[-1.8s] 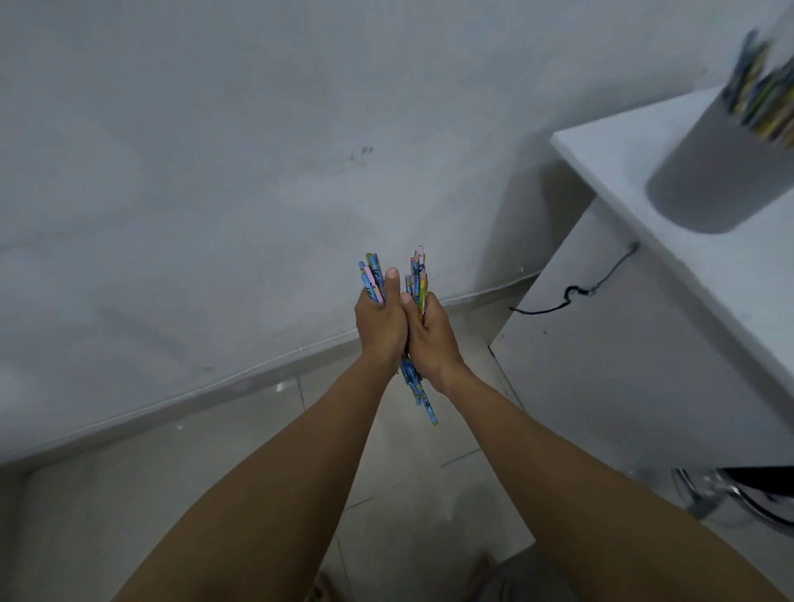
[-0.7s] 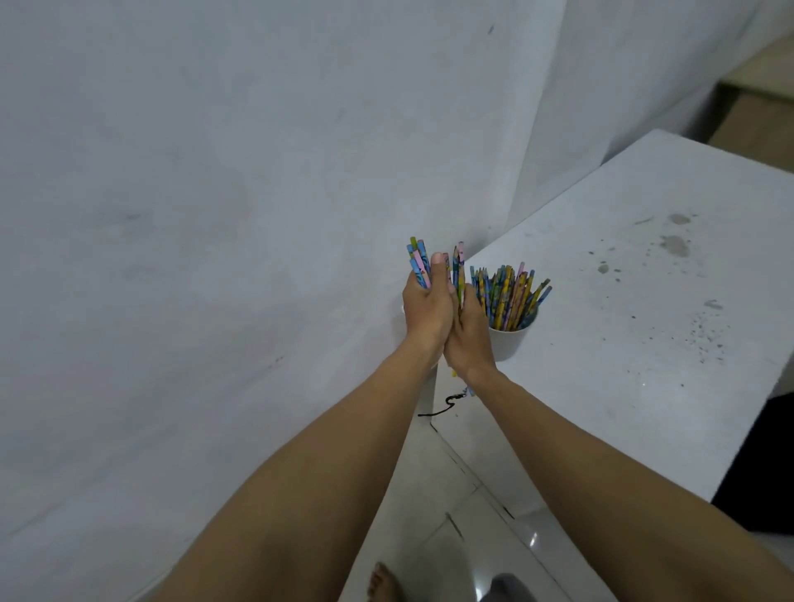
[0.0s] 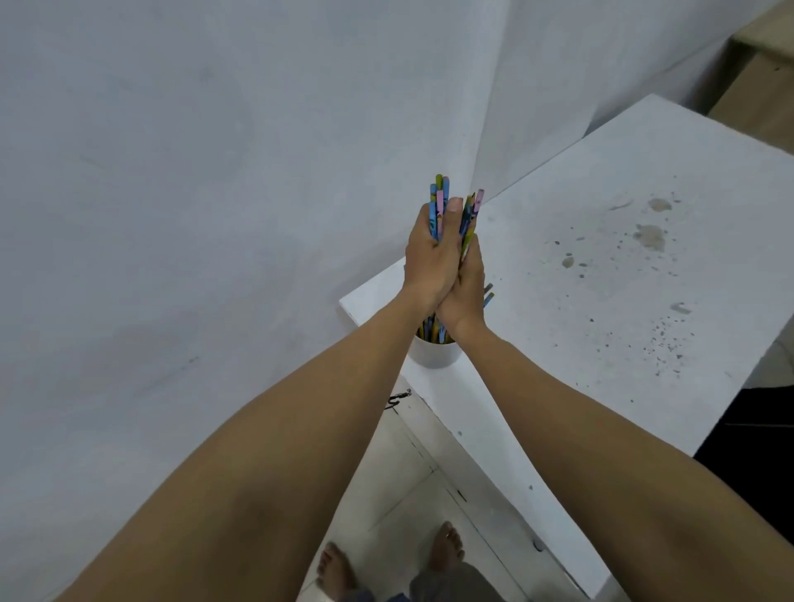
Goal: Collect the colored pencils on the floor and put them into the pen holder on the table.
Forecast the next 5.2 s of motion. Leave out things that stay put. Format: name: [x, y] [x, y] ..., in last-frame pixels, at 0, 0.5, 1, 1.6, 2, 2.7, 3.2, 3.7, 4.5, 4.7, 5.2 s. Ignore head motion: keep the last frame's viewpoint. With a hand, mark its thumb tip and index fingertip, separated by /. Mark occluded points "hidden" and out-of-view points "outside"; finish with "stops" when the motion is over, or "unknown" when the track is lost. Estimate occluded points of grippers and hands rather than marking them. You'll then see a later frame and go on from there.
bunch of colored pencils: [452, 226] [437, 270] [439, 273] [441, 291] stops
left hand: [456, 200]/[466, 213] [449, 241]/[450, 250] [440, 283]/[440, 259] [414, 399]/[421, 385] [433, 518]/[440, 511] outside outside outside outside outside outside
right hand: [436, 244]/[437, 238] [451, 267]/[437, 270] [458, 276]/[465, 249] [430, 399]/[424, 385] [444, 528]/[437, 520] outside outside outside outside outside outside

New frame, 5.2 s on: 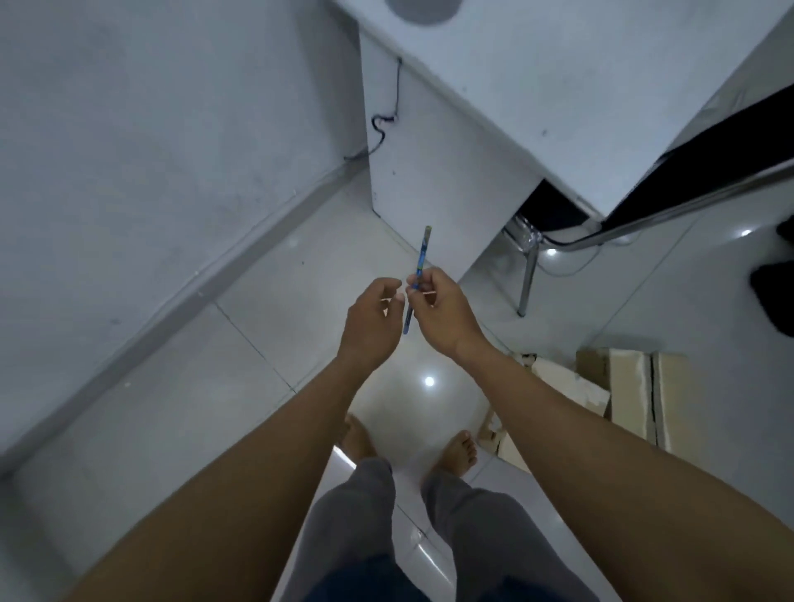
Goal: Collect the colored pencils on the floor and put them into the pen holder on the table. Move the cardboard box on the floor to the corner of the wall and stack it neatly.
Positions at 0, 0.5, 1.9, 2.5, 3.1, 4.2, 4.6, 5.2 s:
blue patterned pencil: [418, 279] [419, 108] outside hidden hidden hidden hidden hidden
cardboard box with torn top and handwriting: [546, 403] [546, 403] [546, 403] [546, 403] [546, 403] [546, 403] [546, 403] [539, 420]
left hand: [398, 293]/[401, 286] [381, 131]/[389, 127] outside outside [415, 171]/[419, 149] [599, 515]/[582, 490] [577, 475]/[560, 467] [546, 459]/[530, 468]
right hand: [413, 287]/[408, 284] [410, 123]/[406, 120] outside outside [436, 207]/[446, 159] [642, 515]/[636, 465] [603, 462]/[605, 427] [580, 420]/[577, 393]

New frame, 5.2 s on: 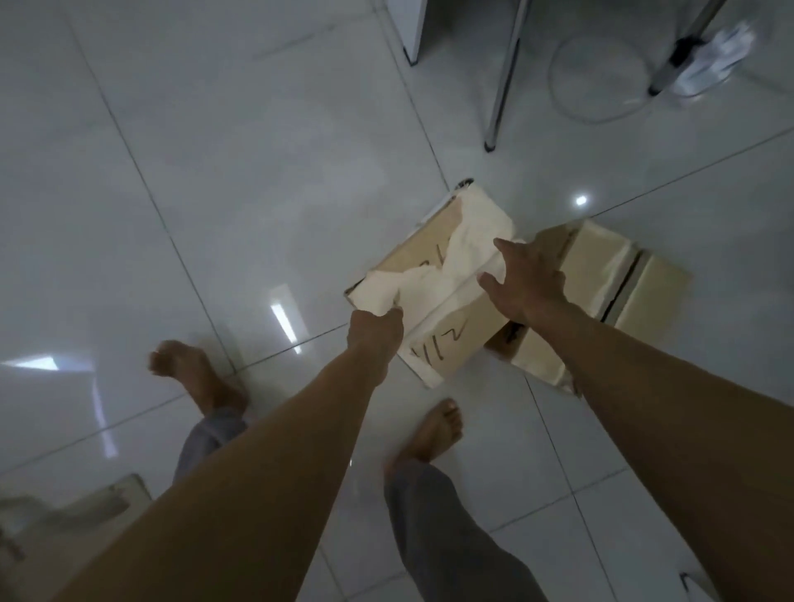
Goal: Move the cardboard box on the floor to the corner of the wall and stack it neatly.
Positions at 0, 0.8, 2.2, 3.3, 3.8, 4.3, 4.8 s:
cardboard box with torn top and handwriting: [437, 285] [403, 291] hidden hidden hidden outside outside
left hand: [397, 306]/[376, 318] [364, 292]/[320, 274] unknown
right hand: [479, 271]/[497, 238] [426, 300]/[461, 249] unknown

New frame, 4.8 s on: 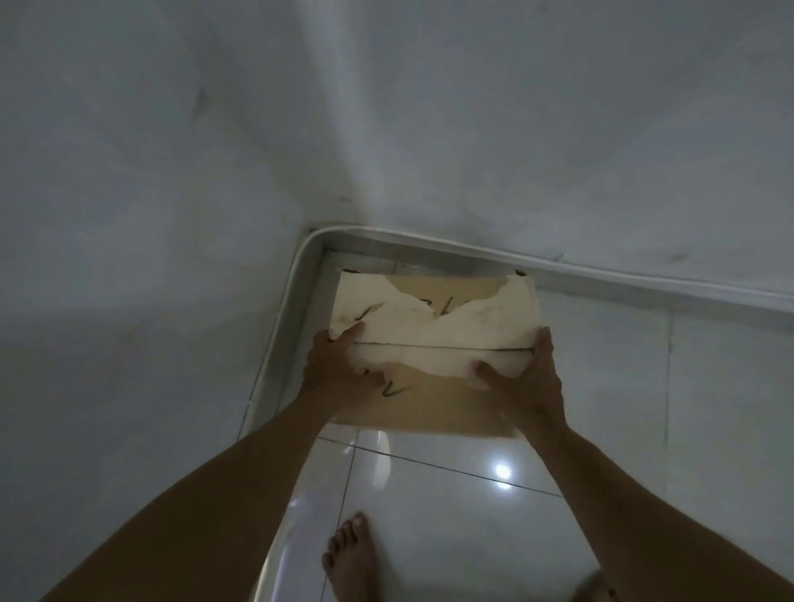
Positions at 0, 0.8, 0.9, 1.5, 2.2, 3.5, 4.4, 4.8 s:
cardboard box with torn top and handwriting: [431, 351] [390, 322] [381, 314] [377, 309] stops
left hand: [389, 373]/[358, 325] [370, 386]/[379, 336] [362, 378]/[375, 329] [414, 411]/[411, 375] [695, 589]/[661, 480] unknown
right hand: [471, 361]/[541, 324] [437, 348]/[471, 316] [431, 336]/[459, 309] [435, 400]/[449, 367] outside/[753, 463] unknown

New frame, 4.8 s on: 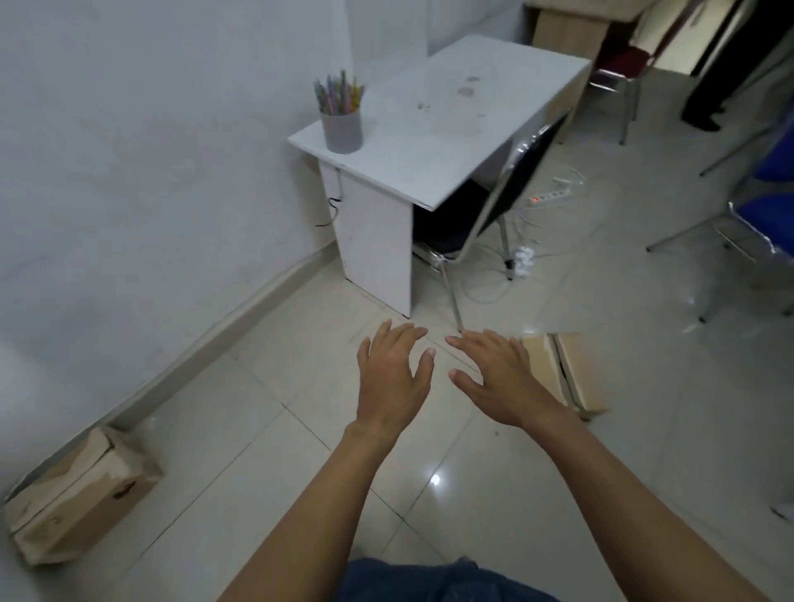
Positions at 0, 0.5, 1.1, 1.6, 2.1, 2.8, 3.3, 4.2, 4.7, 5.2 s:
cardboard box with corrugated center seam: [562, 372] [562, 372] [562, 372] [562, 372] [562, 372] [561, 390] [576, 396] [615, 351] [547, 368] [449, 399]
left hand: [430, 348]/[424, 328] [554, 368]/[550, 353] [582, 307]/[583, 301] [602, 325]/[600, 315] [575, 355]/[574, 343] [561, 375]/[551, 348] [571, 383]/[552, 356] [615, 335]/[570, 308] [542, 357]/[485, 331] [431, 401]/[367, 379]
right hand: [452, 366]/[447, 331] [590, 398]/[601, 367] [620, 325]/[651, 315] [640, 342]/[676, 337] [582, 380]/[611, 381] [563, 397]/[591, 399] [588, 399]/[608, 399] [637, 343]/[649, 333] [577, 363]/[582, 330] [478, 388]/[476, 344]

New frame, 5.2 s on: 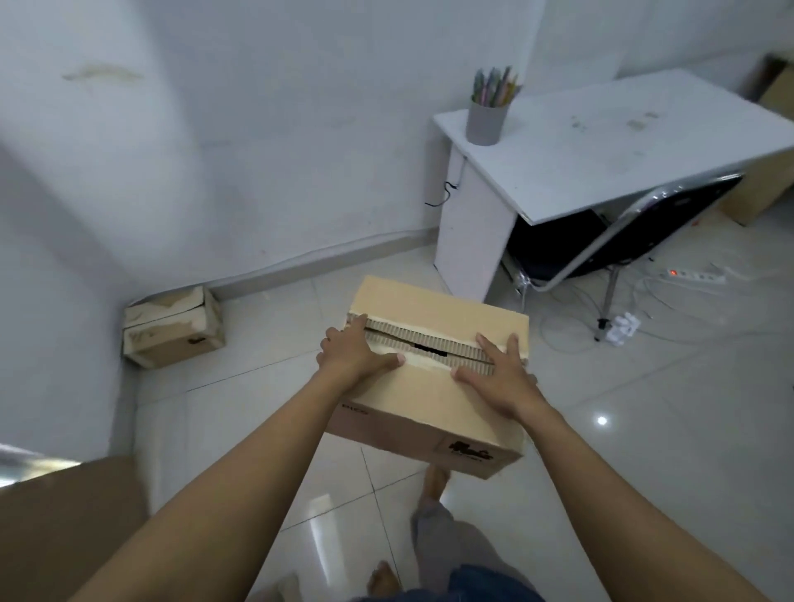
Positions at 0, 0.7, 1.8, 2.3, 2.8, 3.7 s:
cardboard box with corrugated center seam: [431, 372] [308, 262] [147, 240] [139, 240] [141, 274] [138, 293]
left hand: [404, 357]/[365, 317] [281, 256]/[243, 246] [121, 245]/[92, 240] [121, 254]/[93, 249] [126, 292]/[104, 284] [122, 312]/[102, 303]
right hand: [454, 368]/[477, 334] [324, 249]/[337, 228] [165, 238]/[183, 219] [159, 247]/[168, 226] [155, 278]/[167, 260] [159, 300]/[161, 279]

